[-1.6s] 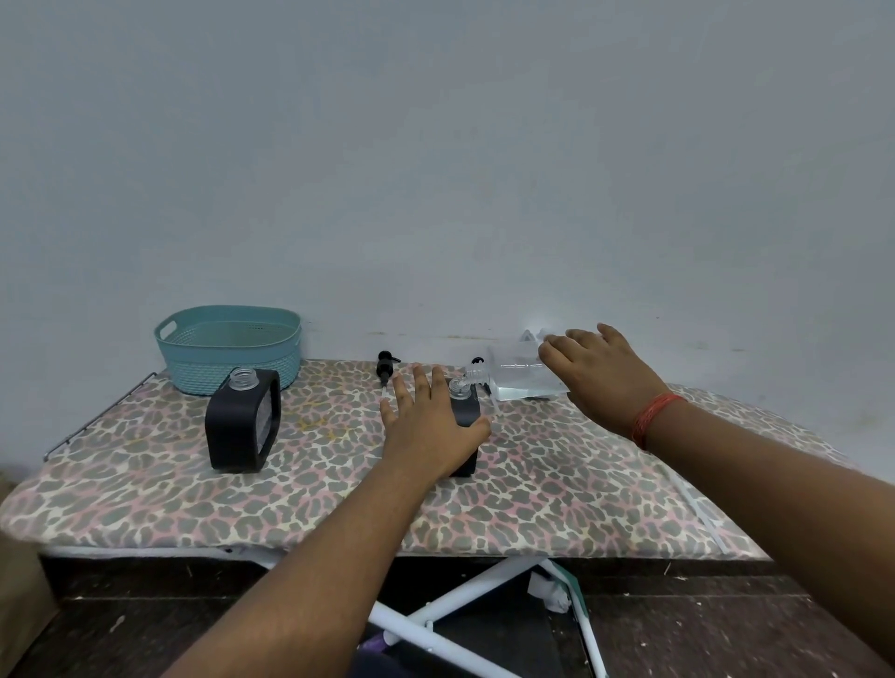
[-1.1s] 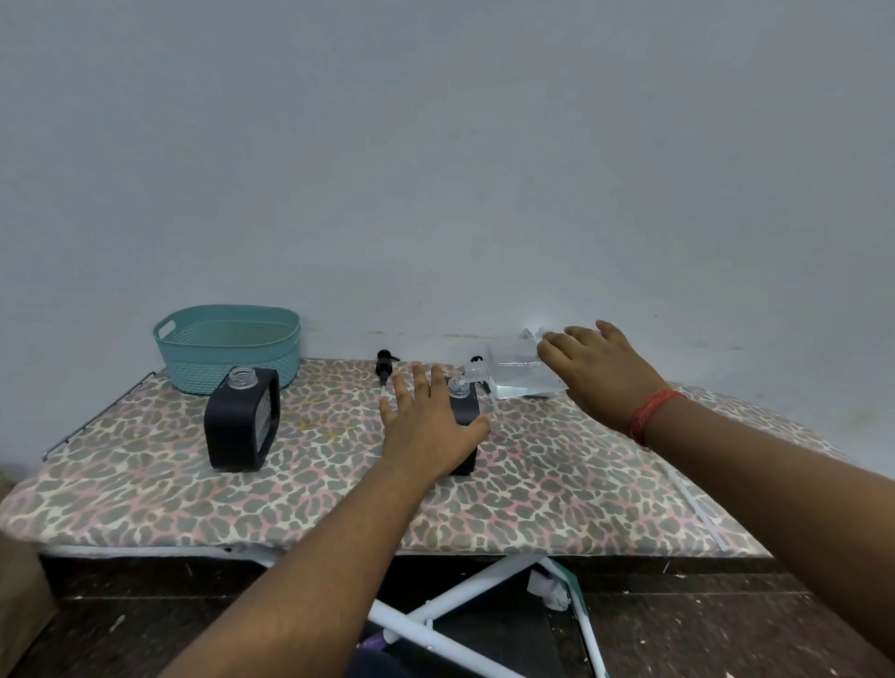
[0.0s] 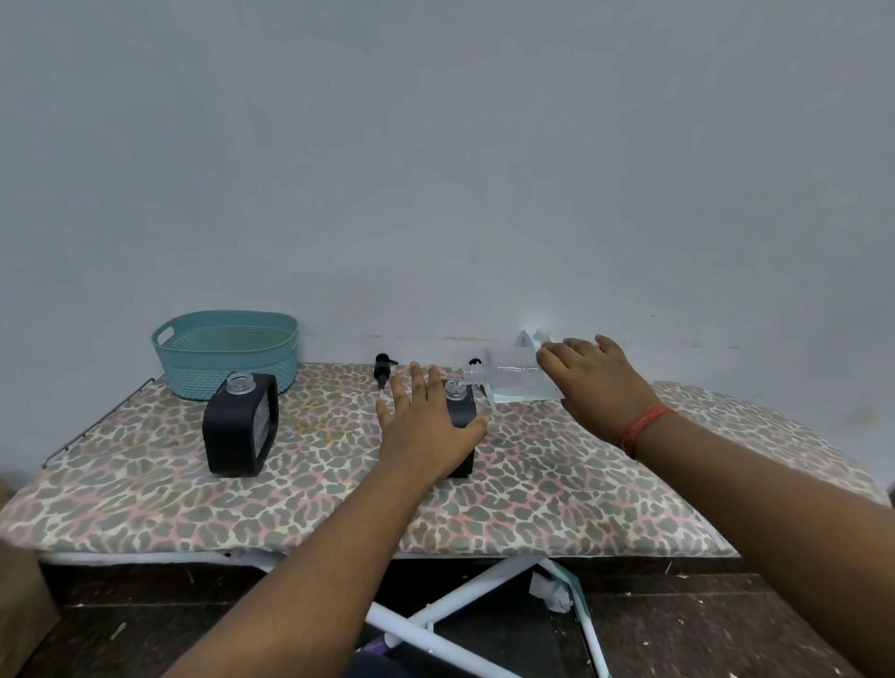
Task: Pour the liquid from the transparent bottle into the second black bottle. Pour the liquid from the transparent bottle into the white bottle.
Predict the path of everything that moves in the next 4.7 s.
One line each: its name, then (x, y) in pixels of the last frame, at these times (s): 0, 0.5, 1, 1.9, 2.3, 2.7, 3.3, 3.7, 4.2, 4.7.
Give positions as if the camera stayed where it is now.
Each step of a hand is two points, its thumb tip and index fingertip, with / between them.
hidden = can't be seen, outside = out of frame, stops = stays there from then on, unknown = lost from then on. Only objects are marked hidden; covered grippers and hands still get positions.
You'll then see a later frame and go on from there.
large transparent bottle: (523, 373) (524, 372) (605, 374) (639, 408) (637, 418) stops
small black bottle: (460, 429) (460, 429) (460, 429) (460, 429) (460, 429) (460, 429) (458, 418) (393, 411) (332, 411) (327, 420)
left hand: (483, 412)/(430, 363) (501, 378)/(457, 325) (604, 393)/(581, 371) (633, 424)/(603, 399) (632, 410)/(597, 368) (501, 381)/(475, 337) (451, 412)/(435, 381) (386, 407)/(373, 376) (323, 406)/(314, 378) (314, 399)/(294, 375)
right hand: (579, 397)/(550, 363) (541, 411)/(546, 373) (588, 402)/(616, 389) (620, 441)/(678, 411) (620, 424)/(669, 379) (511, 422)/(530, 385) (456, 428)/(457, 401) (388, 422)/(388, 391) (323, 425)/(333, 390) (329, 433)/(358, 395)

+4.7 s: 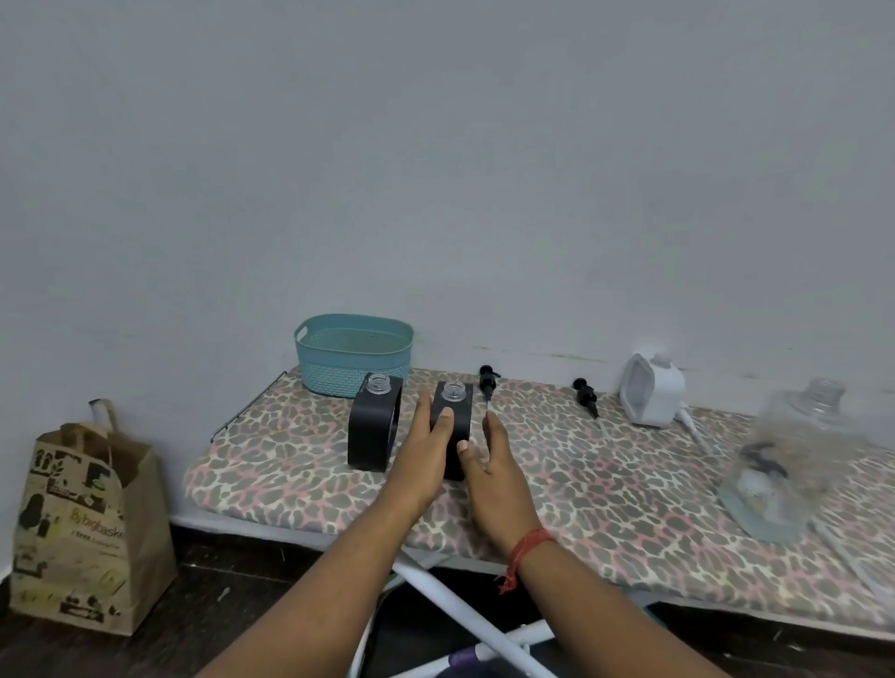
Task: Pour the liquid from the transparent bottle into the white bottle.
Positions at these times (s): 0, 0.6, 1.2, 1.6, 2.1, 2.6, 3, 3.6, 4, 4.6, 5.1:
large transparent bottle: (787, 464) (787, 464) (787, 464) (787, 464) (787, 464) (787, 464) (787, 464) (787, 464) (791, 440) (766, 422) (695, 423)
small white bottle: (653, 390) (653, 390) (653, 390) (658, 387) (638, 395) (619, 441) (631, 452) stops
left hand: (449, 406)/(426, 380) (544, 381)/(507, 340) (662, 405)/(636, 383) (672, 375)/(665, 378) (641, 390)/(644, 381) (621, 436)/(620, 428) (628, 443)/(594, 415) (818, 459)/(761, 421) (823, 438)/(785, 412) (779, 421)/(724, 373) (652, 429)/(601, 370)
right hand: (463, 440)/(486, 406) (566, 428)/(594, 394) (669, 424)/(693, 407) (663, 417)/(676, 391) (642, 419)/(646, 392) (622, 473)/(632, 443) (662, 510)/(677, 451) (827, 517)/(882, 471) (773, 461)/(809, 446) (760, 460)/(794, 442) (725, 468)/(738, 429)

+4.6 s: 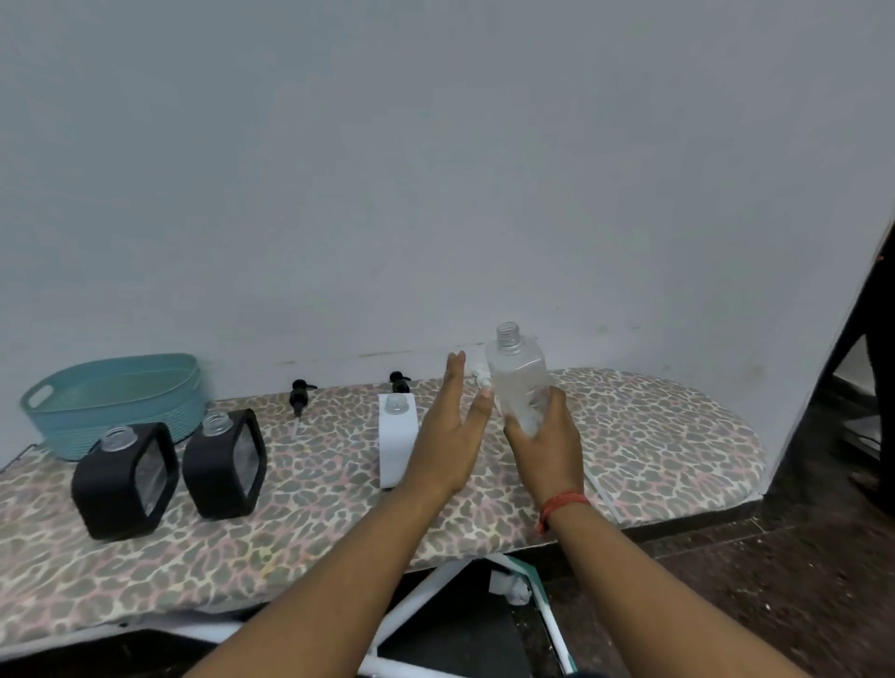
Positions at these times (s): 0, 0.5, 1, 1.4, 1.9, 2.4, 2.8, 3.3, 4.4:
large transparent bottle: (520, 380) (471, 394) (465, 396) (465, 392) (468, 385) (466, 381) (464, 376) (464, 372) (462, 366)
left hand: (490, 385)/(459, 349) (415, 413)/(371, 366) (420, 425)/(381, 384) stops
right hand: (507, 417)/(531, 394) (486, 431)/(491, 393) (491, 435)/(484, 390) (498, 427)/(482, 383) (508, 406)/(484, 372) (512, 396)/(482, 363) (514, 390)/(480, 360) (515, 382)/(480, 356) (515, 368)/(477, 352)

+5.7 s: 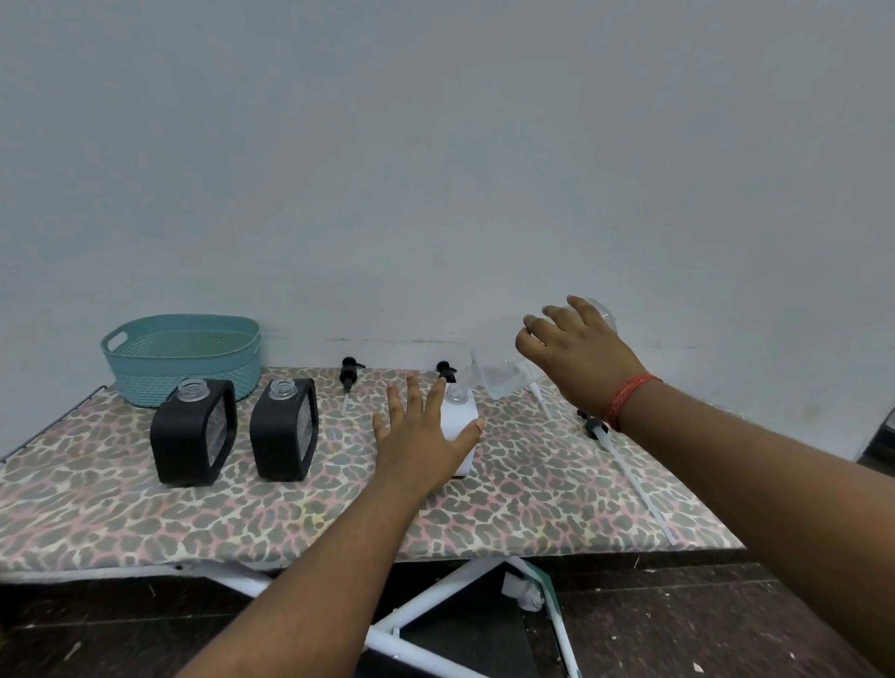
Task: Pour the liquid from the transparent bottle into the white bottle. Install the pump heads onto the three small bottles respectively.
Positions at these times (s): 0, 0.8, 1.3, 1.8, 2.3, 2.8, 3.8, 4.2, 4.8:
large transparent bottle: (520, 355) (522, 378) (563, 363) (586, 393) (590, 399) (588, 414) stops
small white bottle: (459, 428) (459, 428) (459, 428) (459, 428) (459, 428) (459, 428) (455, 414) (403, 407) (376, 412)
left hand: (477, 418)/(438, 375) (475, 406)/(430, 364) (555, 410)/(530, 340) (592, 415)/(550, 378) (601, 427)/(561, 386) (586, 427)/(540, 377) (449, 407)/(436, 385) (399, 409)/(390, 380) (369, 415)/(362, 384)
right hand: (573, 356)/(536, 340) (563, 404)/(547, 367) (553, 406)/(578, 385) (572, 417)/(592, 408) (566, 435)/(599, 417) (596, 439)/(648, 410) (449, 424)/(449, 403) (395, 423)/(397, 396) (368, 427)/(375, 403)

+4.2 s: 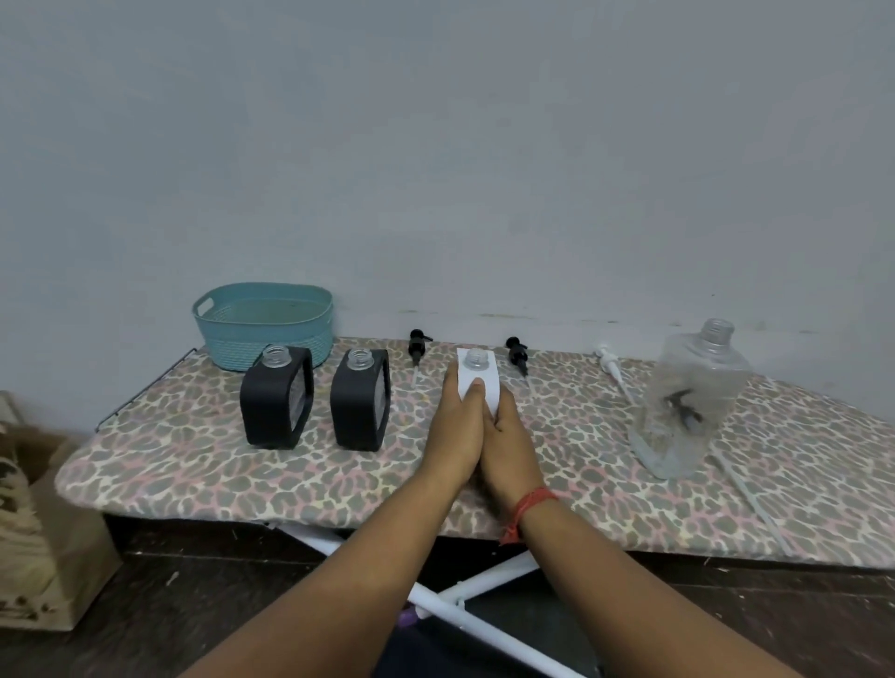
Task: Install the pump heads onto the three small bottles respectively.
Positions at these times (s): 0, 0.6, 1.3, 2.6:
small white bottle: (478, 383) (450, 387) (451, 400) (451, 400)
black pump head: (417, 345) (417, 345) hidden (408, 326)
left hand: (476, 385)/(465, 354) (445, 390)/(437, 357) (441, 336)/(407, 305) (403, 303)/(386, 280)
right hand: (472, 400)/(474, 372) (445, 403)/(450, 377) (474, 358)/(504, 334) (407, 326)/(414, 332)

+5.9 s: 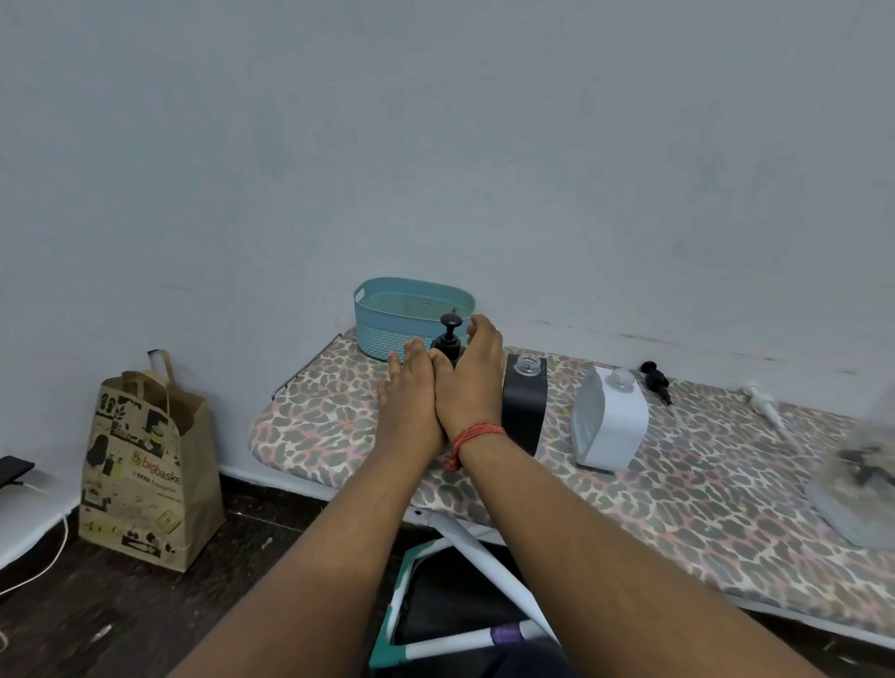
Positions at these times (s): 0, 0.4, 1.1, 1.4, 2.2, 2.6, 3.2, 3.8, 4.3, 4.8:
left hand: (437, 374)/(411, 337) (447, 365)/(414, 332) (447, 367)/(414, 335) (453, 376)/(410, 336) (457, 379)/(414, 335) (456, 380)/(412, 335) (459, 377)/(403, 319) (635, 348)/(579, 279) (688, 319)/(637, 287) (670, 327)/(630, 306)
right hand: (442, 346)/(472, 313) (437, 342)/(458, 319) (435, 336)/(450, 330) (439, 340)/(463, 322) (422, 334)/(457, 332) (428, 337)/(448, 336) (441, 323)/(482, 315) (692, 313)/(706, 314) (685, 369)/(698, 372) (655, 376)/(651, 377)

